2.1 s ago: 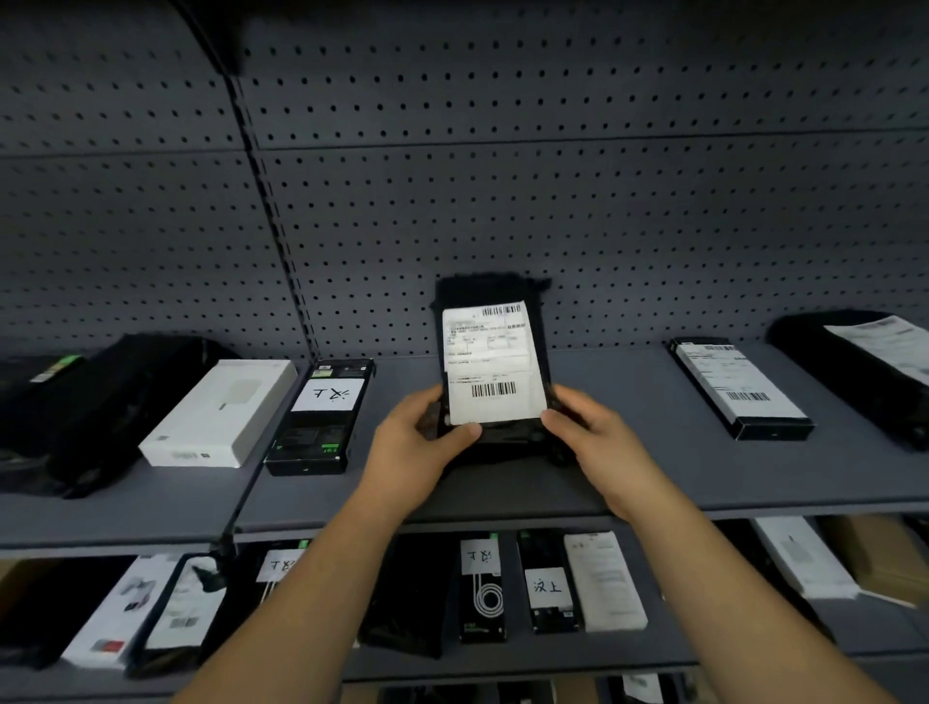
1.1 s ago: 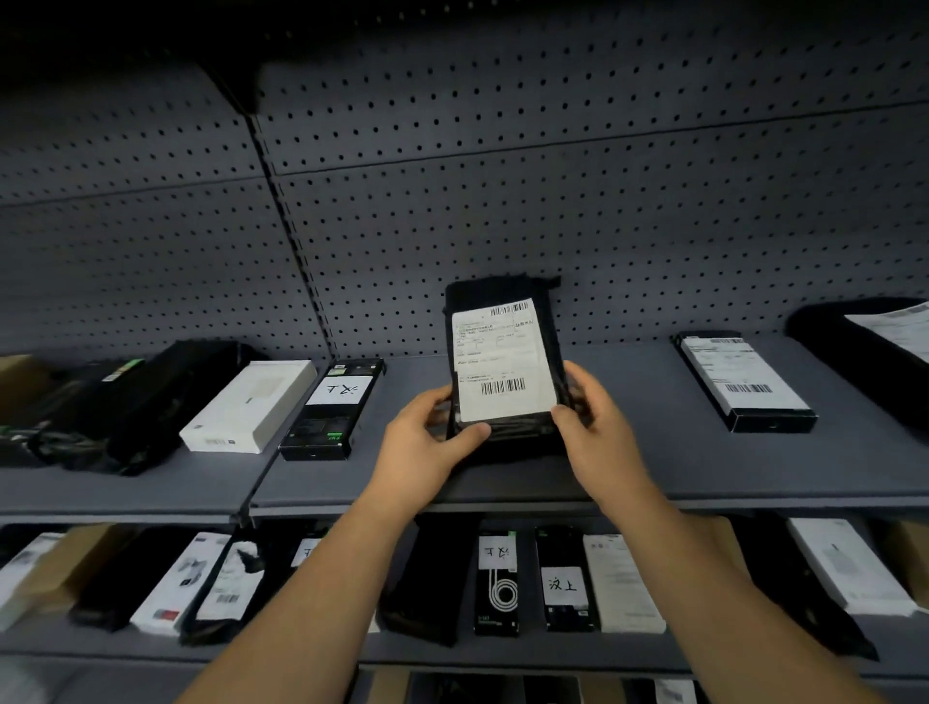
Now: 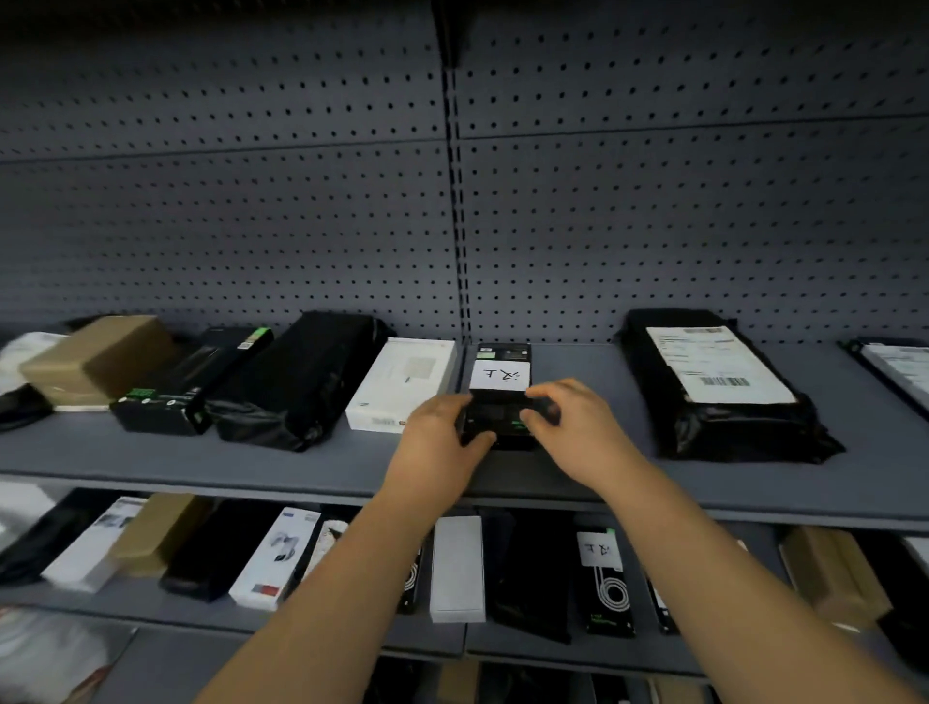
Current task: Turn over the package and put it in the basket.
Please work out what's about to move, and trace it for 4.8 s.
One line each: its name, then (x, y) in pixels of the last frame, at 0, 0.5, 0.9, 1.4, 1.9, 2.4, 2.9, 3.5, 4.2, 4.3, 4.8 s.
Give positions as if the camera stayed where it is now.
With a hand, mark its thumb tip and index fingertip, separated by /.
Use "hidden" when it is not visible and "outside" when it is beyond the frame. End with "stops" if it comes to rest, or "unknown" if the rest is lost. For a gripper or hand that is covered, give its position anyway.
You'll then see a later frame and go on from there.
slim black box with green corner and white labels: (499, 392) (500, 379) (508, 374) (524, 372) (527, 388) (542, 328) (565, 358) (524, 309) (581, 292) (643, 315) hidden
left hand: (488, 431)/(470, 395) (502, 419)/(491, 375) (513, 419)/(503, 362) (513, 420)/(513, 394) (517, 422)/(505, 388) (520, 374)/(506, 313) (499, 346)/(499, 343) (501, 375)/(493, 375) (478, 373)/(482, 338) (522, 398)/(530, 354) outside
right hand: (521, 413)/(523, 394) (530, 397)/(533, 425) (527, 367)/(523, 376) (533, 381)/(524, 376) (558, 415)/(550, 411) (594, 375)/(593, 344) (663, 320)/(664, 288) (568, 365)/(569, 343) (573, 389)/(557, 380) (628, 421)/(612, 412) unknown

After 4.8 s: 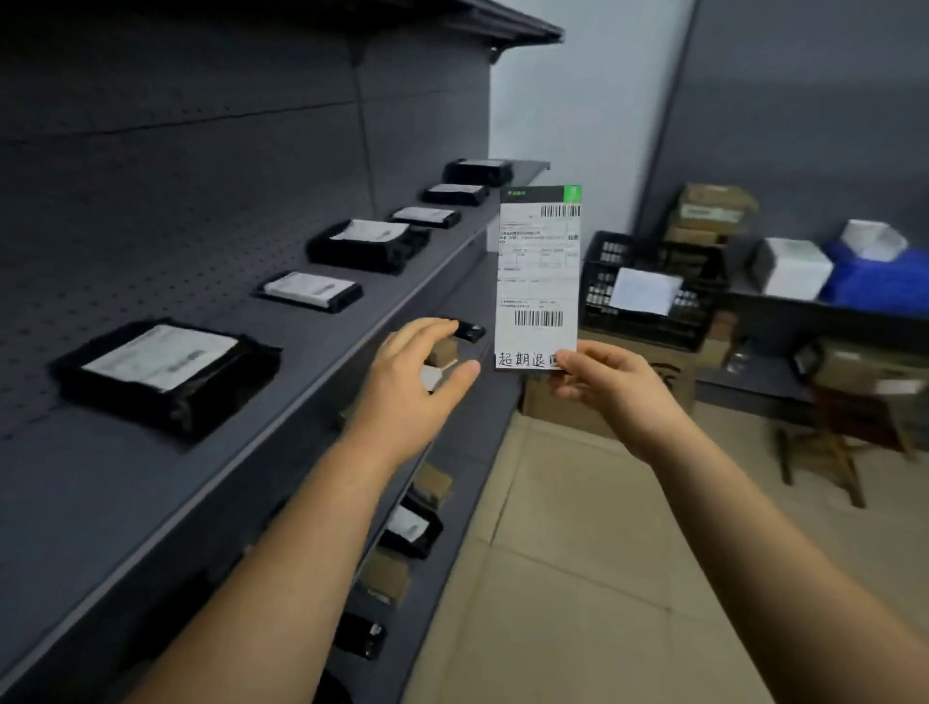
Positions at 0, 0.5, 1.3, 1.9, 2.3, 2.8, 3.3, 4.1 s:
slim black box with green corner and white labels: (539, 277) (741, 242) (711, 184) (696, 175) (655, 184) (622, 218) (606, 244) (604, 245)
left hand: (469, 363)/(458, 327) (667, 301)/(652, 279) (666, 226)/(663, 214) (654, 216)/(649, 209) (623, 225)/(619, 220) (601, 242)/(596, 239) stops
right hand: (557, 358)/(544, 359) (720, 317)/(708, 318) (710, 244)/(703, 249) (690, 226)/(685, 230) (653, 237)/(649, 240) (619, 269)/(619, 274) (601, 291)/(602, 295) (600, 288)/(605, 295)

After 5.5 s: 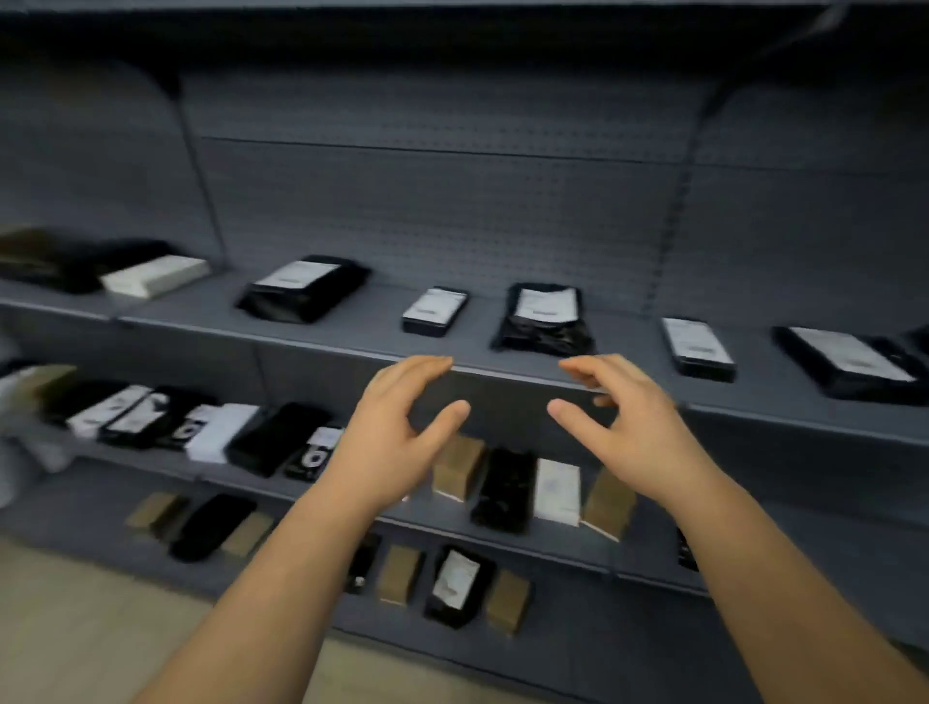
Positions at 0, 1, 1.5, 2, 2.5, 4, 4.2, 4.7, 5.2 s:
white box with shipping label: (155, 274) (155, 274) (155, 274) (155, 269) (157, 257) (168, 250) (165, 260) (160, 217) (151, 221)
left hand: (462, 402)/(457, 360) outside (87, 267)/(94, 252) (124, 278)/(128, 257) (124, 260)/(133, 229) (131, 241)/(126, 210) (134, 230)/(145, 208) (131, 243)/(130, 245) (110, 231)/(111, 233)
right hand: (554, 403)/(553, 363) (55, 275)/(65, 260) (110, 271)/(124, 260) (138, 278)/(156, 270) (147, 274)/(157, 273) (177, 263)/(179, 248) (178, 257)/(163, 239) (164, 237)/(161, 225) (152, 238)/(162, 236)

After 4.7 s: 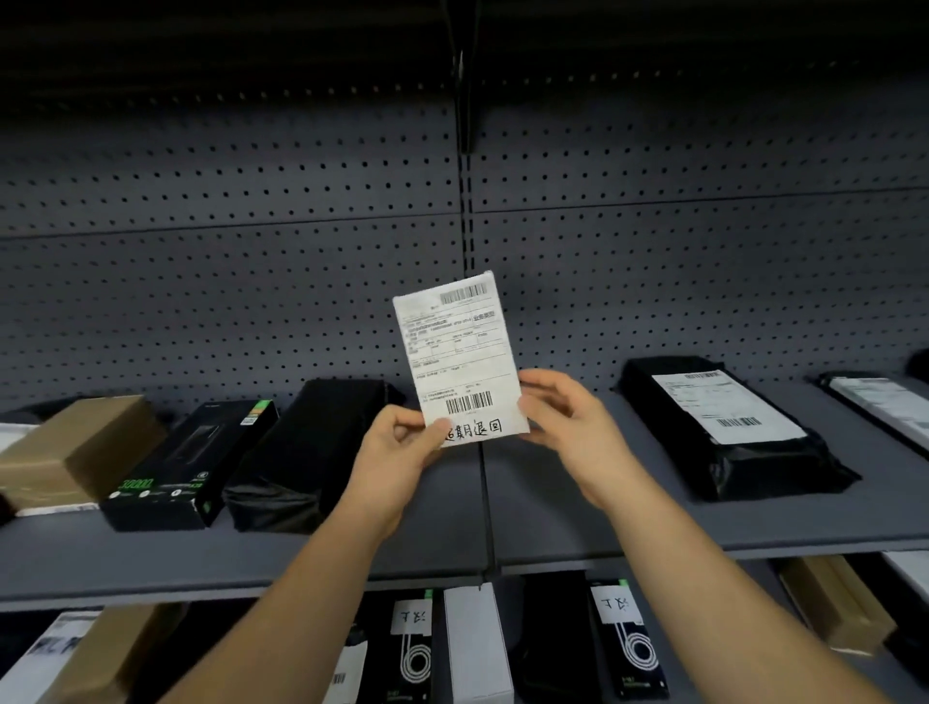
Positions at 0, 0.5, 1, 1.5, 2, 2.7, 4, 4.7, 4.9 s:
white box with shipping label: (460, 359) (447, 370) (479, 359) (928, 600) hidden hidden hidden hidden outside
left hand: (444, 422)/(433, 425) (405, 409)/(406, 413) (413, 425)/(410, 388) (681, 667)/(698, 554) unknown
right hand: (522, 401)/(515, 380) (500, 407)/(493, 396) (503, 429)/(496, 424) outside unknown

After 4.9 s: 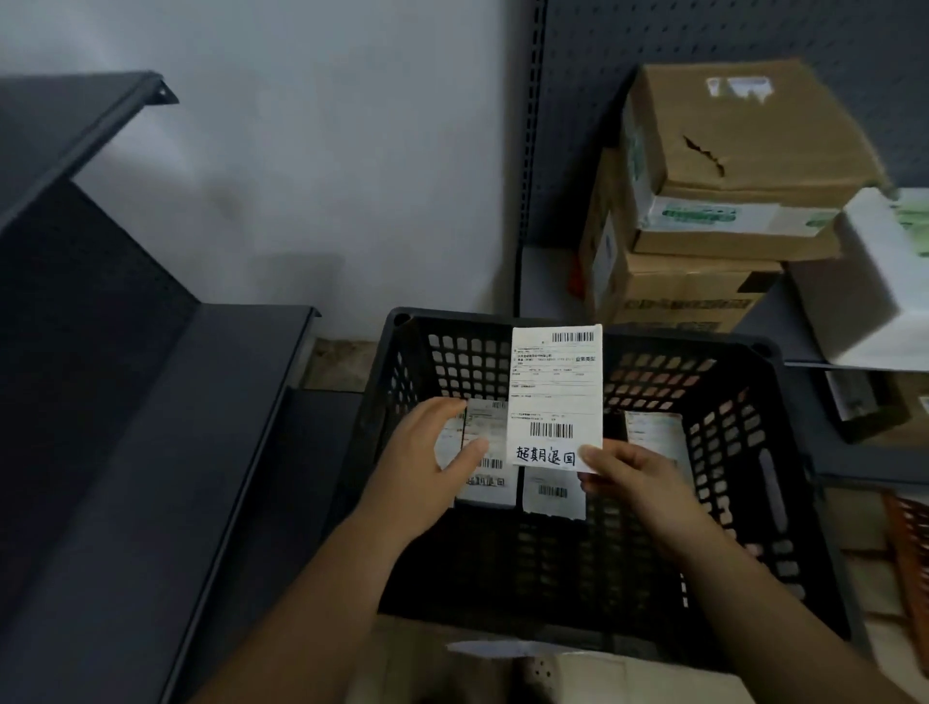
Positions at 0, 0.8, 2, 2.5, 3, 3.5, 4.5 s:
white box with shipping label: (555, 398) (559, 452) (560, 454) (560, 454) hidden hidden hidden
left hand: (481, 440)/(471, 402) (500, 437)/(489, 412) (469, 484)/(463, 415) unknown
right hand: (582, 451)/(573, 454) (577, 488)/(579, 492) (545, 490)/(550, 426) unknown

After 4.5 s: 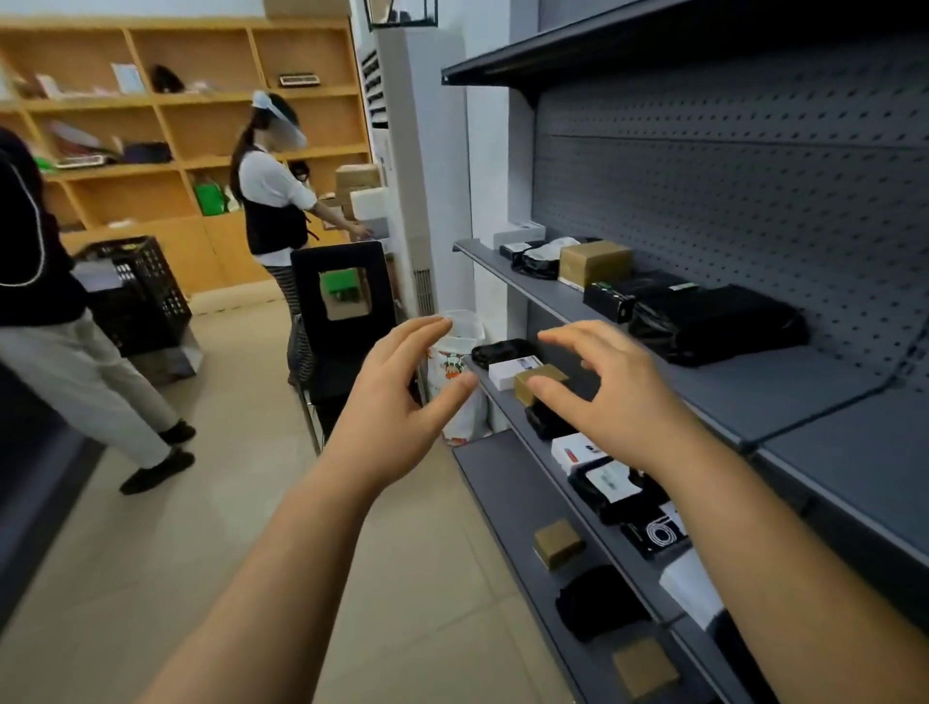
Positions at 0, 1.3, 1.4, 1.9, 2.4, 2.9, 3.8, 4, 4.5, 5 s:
black plastic mailer with shipping label: (714, 322) (692, 309) (693, 307) (696, 289) (711, 294) (724, 326) (733, 273) (736, 277) (769, 336) (758, 316)
left hand: (473, 374)/(452, 315) (655, 320)/(674, 297) (656, 319)/(677, 297) (674, 307)/(697, 258) (686, 319)/(712, 293) (696, 327)/(706, 312) (671, 341)/(687, 289) (681, 343)/(700, 296) (739, 350)/(752, 331) (653, 294)/(663, 277)
right hand: (532, 378)/(536, 335) (666, 329)/(697, 310) (671, 329)/(700, 311) (684, 328)/(717, 303) (735, 296)/(723, 301) (739, 346)/(752, 339) (713, 358)/(752, 314) (722, 355)/(749, 303) (791, 369)/(816, 352) (698, 294)/(722, 282)

